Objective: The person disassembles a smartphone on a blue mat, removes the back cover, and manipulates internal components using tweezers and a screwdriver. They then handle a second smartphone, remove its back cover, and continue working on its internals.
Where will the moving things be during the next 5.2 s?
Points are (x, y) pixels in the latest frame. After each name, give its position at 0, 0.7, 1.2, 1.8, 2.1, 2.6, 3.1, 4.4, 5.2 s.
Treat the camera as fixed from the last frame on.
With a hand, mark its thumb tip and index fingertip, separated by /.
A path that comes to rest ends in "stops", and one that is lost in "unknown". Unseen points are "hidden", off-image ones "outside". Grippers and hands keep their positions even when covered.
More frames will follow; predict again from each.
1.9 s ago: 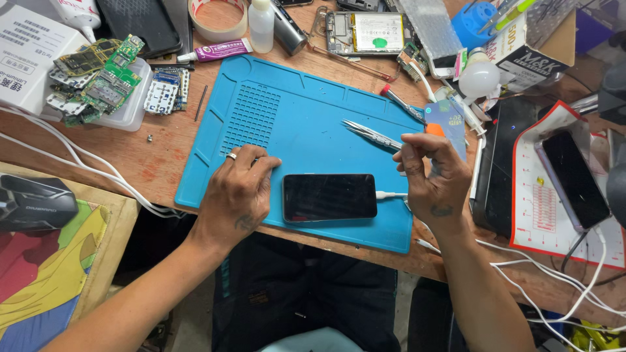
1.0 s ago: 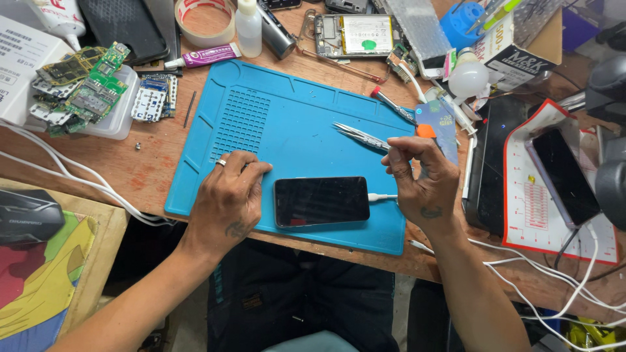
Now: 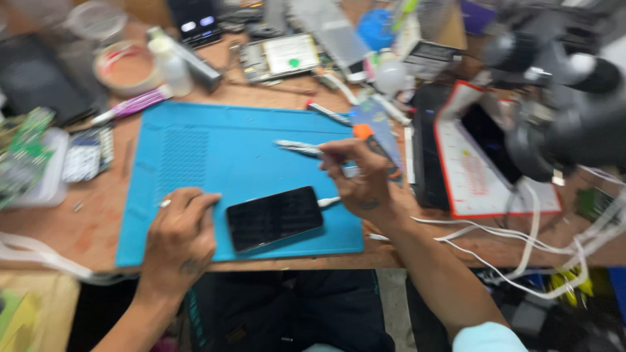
left hand: (206, 211)/(212, 199) (207, 207)/(212, 199) (212, 206)/(217, 197) (211, 205)/(216, 194) (213, 202)/(218, 194) (221, 198)/(219, 192) (219, 199)/(218, 193) (220, 207)/(221, 197) (218, 204)/(220, 195)
right hand: (327, 156)/(324, 147) (314, 160)/(313, 150) (317, 160)/(315, 149) (314, 163)/(310, 152) (307, 178)/(306, 163) (304, 231)/(290, 171) (307, 234)/(292, 174) (299, 200)/(296, 168) (305, 183)/(301, 164)

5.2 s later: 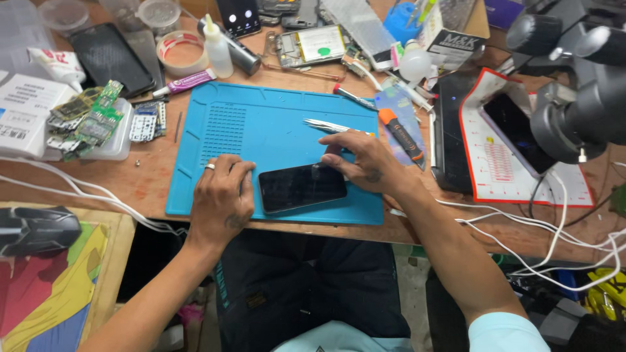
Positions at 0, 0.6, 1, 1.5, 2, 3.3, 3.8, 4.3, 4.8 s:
left hand: (246, 175)/(249, 168) (244, 174)/(247, 167) (243, 175)/(246, 167) (242, 178)/(246, 165) (241, 176)/(246, 167) (273, 201)/(255, 164) (277, 217)/(264, 165) stops
right hand: (324, 160)/(321, 144) (324, 155)/(320, 143) (326, 153)/(319, 139) (327, 148)/(332, 150) (329, 150)/(333, 153) (323, 163)/(323, 149) (326, 209)/(308, 160) stops

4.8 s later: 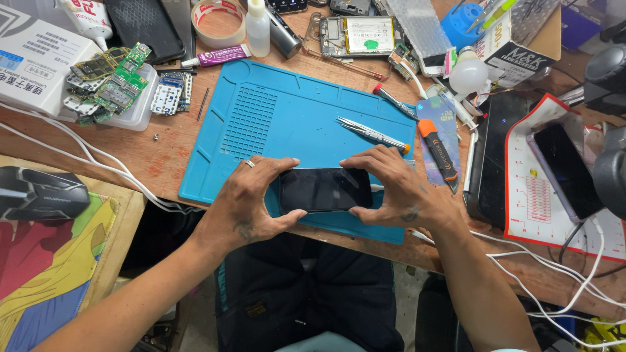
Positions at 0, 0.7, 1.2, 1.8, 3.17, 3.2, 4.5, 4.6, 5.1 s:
left hand: (301, 217)/(293, 165) (301, 202)/(289, 170) (280, 168)/(286, 162) (283, 171)/(288, 163) (297, 220)/(294, 169) (297, 220)/(294, 170) (302, 200)/(290, 173) (298, 190)/(291, 172) (287, 175)/(289, 168)
right hand: (353, 213)/(344, 166) (358, 188)/(349, 166) (359, 166)/(355, 144) (363, 171)/(361, 151) (358, 225)/(344, 166) (358, 227)/(343, 166) (356, 195)/(350, 163) (357, 189)/(350, 163) (360, 177)/(351, 163)

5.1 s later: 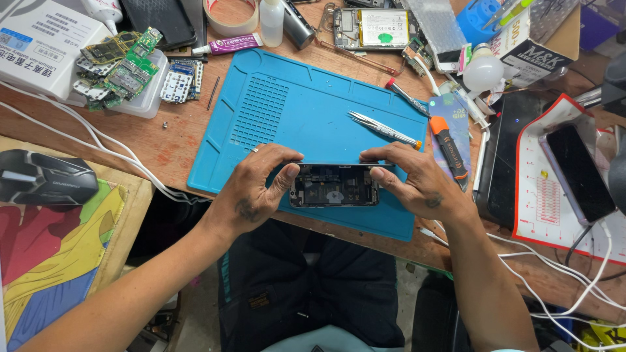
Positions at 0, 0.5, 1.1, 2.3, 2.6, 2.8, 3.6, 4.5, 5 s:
left hand: (299, 169)/(300, 162) (298, 169)/(300, 163) (307, 214)/(307, 162) (308, 219)/(320, 158) (308, 220)/(320, 158) (306, 217)/(315, 158) (309, 218)/(309, 160) (305, 214)/(303, 158) (308, 219)/(300, 161)
right hand: (371, 174)/(363, 159) (371, 177)/(364, 159) (363, 215)/(355, 165) (358, 218)/(345, 161) stops

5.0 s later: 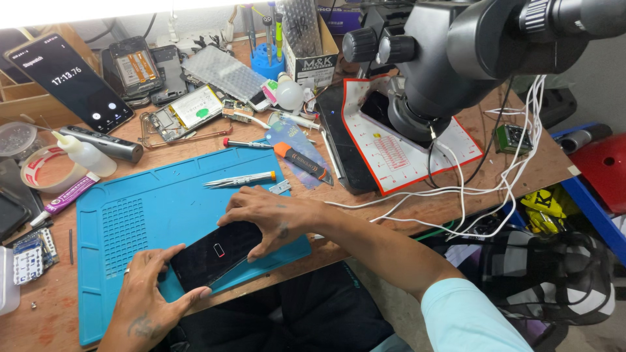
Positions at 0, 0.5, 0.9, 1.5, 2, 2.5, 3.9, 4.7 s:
left hand: (215, 292)/(184, 247) (212, 291)/(182, 247) (207, 287)/(179, 250) (189, 264)/(176, 251) (183, 259)/(177, 254) stops
right hand: (254, 263)/(220, 224) (252, 264)/(219, 225) (249, 259)/(223, 223) (234, 241)/(223, 220) (235, 288)/(240, 276) (218, 292)/(208, 259) (219, 278)/(206, 261) (219, 276)/(204, 259)

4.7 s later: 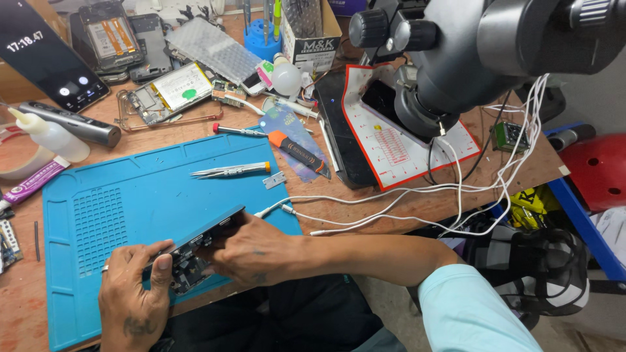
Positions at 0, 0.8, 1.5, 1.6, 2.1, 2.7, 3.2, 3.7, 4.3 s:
black smartphone with loose screen: (200, 248) (197, 249) (197, 247) (198, 248) (199, 246) (206, 247) (212, 245) stops
left hand: (169, 255)/(169, 244) (160, 254)/(166, 247) (158, 248)/(167, 245) (160, 249)/(167, 246) (161, 249)/(169, 245) (172, 253)/(169, 245) (200, 282)/(168, 245) (207, 295)/(172, 241) (214, 297)/(176, 240)
right hand: (213, 272)/(195, 253) (212, 275)/(189, 245) (205, 266)/(193, 256) (208, 266)/(191, 253) (203, 266)/(190, 250) (209, 279)/(211, 260) (211, 302)/(233, 278) (213, 302)/(238, 277) (210, 304)/(239, 282)

